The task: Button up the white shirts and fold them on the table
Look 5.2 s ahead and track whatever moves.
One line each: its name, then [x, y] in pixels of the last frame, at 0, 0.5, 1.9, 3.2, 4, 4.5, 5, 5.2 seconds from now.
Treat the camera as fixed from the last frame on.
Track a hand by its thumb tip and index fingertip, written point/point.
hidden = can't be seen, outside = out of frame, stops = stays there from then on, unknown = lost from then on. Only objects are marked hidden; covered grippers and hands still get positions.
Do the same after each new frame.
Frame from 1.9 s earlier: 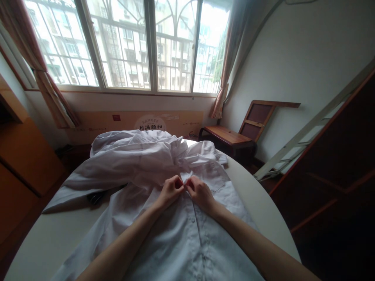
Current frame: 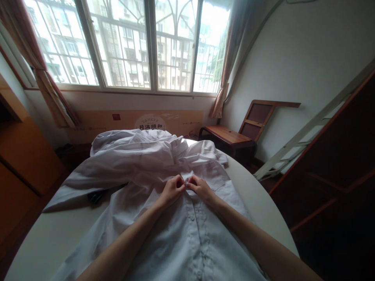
white button-up shirt: [178, 208] [179, 211] [179, 207] [180, 212] [183, 223] [186, 215] [185, 211] [185, 210]
left hand: [185, 185]/[183, 187] [185, 184]/[187, 184] [182, 177]/[183, 172] [182, 177]/[183, 172] [186, 189]/[188, 189] [191, 200]/[191, 199] stops

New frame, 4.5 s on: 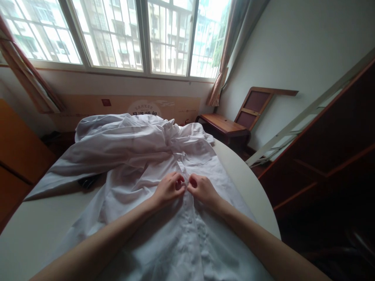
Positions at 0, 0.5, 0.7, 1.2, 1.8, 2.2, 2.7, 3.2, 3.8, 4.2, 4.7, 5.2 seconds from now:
left hand: [182, 185]/[183, 184] [183, 185]/[183, 187] [182, 186]/[183, 186] [180, 185]/[181, 185] [180, 185]/[184, 181] [181, 184]/[184, 187] [181, 183]/[181, 190] [183, 184]/[181, 190] [180, 184]/[179, 188] [180, 186]/[180, 187] [179, 185]/[180, 188] [176, 185]/[178, 190]

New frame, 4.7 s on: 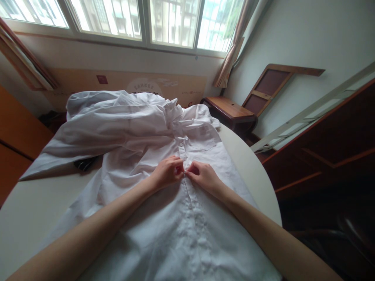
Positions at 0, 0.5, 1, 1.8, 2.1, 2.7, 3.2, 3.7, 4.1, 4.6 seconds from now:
right hand: [187, 173]/[189, 175] [187, 173]/[189, 175] [187, 170]/[188, 173] [188, 167]/[190, 172] [190, 164]/[191, 167] [187, 171]/[187, 174] stops

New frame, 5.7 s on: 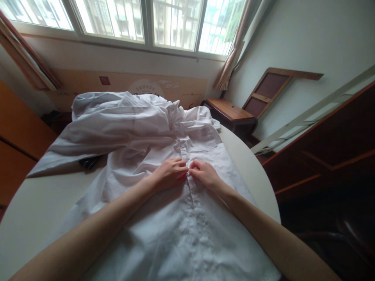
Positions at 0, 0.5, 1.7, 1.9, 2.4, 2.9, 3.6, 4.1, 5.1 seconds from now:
left hand: [186, 174]/[184, 176] [188, 173]/[185, 175] [184, 171]/[183, 173] [183, 171]/[183, 171] [190, 208]/[189, 205] [190, 204]/[189, 205] stops
right hand: [191, 170]/[191, 173] [190, 168]/[191, 172] [197, 199]/[199, 202] [202, 203]/[200, 205] [200, 200]/[195, 202] [198, 201]/[192, 203] [194, 205]/[192, 207] [193, 207]/[194, 210] [193, 206]/[195, 210]

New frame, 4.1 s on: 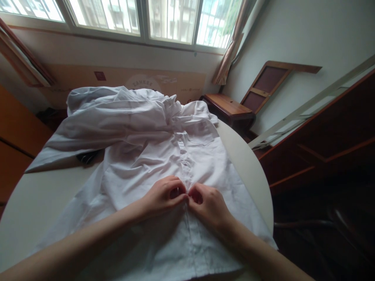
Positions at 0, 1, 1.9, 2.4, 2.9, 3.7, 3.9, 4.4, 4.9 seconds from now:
left hand: [185, 196]/[184, 196] [185, 195]/[183, 196] [184, 194]/[182, 195] [184, 194]/[182, 196] [183, 193]/[184, 194] [179, 184]/[182, 186] [178, 184]/[182, 185] [181, 191]/[188, 179] [188, 203]/[188, 177]
right hand: [190, 197]/[190, 200] [189, 196]/[191, 200] [188, 194]/[190, 199] [189, 193]/[191, 197] [189, 193]/[190, 197] [193, 187]/[194, 193] [193, 187]/[194, 193] [191, 191]/[192, 196] [191, 243]/[194, 244]

